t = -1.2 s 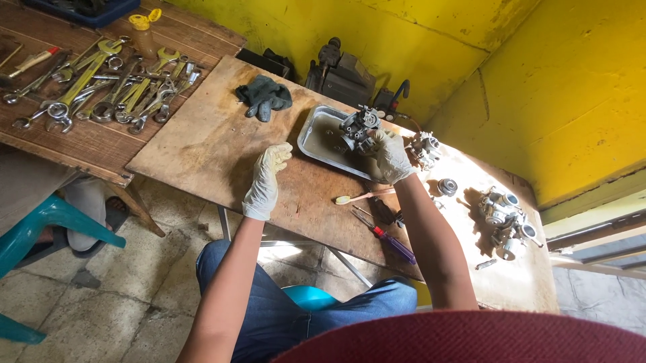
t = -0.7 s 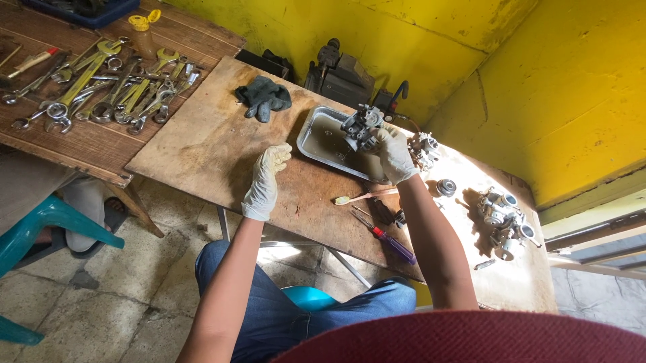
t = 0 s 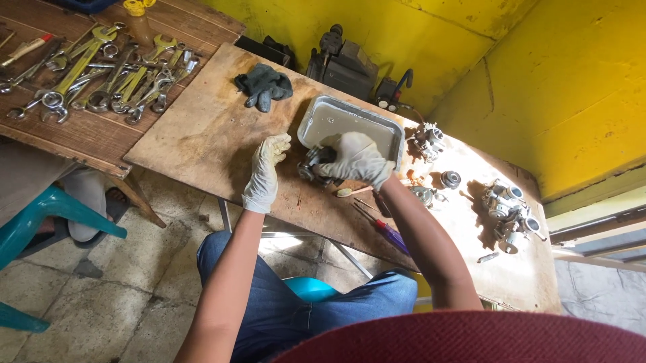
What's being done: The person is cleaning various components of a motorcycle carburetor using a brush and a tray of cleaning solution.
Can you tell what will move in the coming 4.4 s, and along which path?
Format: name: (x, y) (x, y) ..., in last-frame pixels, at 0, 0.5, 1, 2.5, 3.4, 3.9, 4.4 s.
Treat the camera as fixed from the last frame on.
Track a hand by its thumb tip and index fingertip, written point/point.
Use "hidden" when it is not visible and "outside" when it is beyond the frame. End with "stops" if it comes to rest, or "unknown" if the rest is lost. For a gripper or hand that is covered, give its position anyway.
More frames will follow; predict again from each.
right hand: (319, 169)/(320, 146) (307, 162)/(313, 155) (351, 138)/(346, 137) (369, 151)/(365, 144) (358, 162)/(355, 155) (356, 164)/(352, 156) (364, 159)/(358, 157)

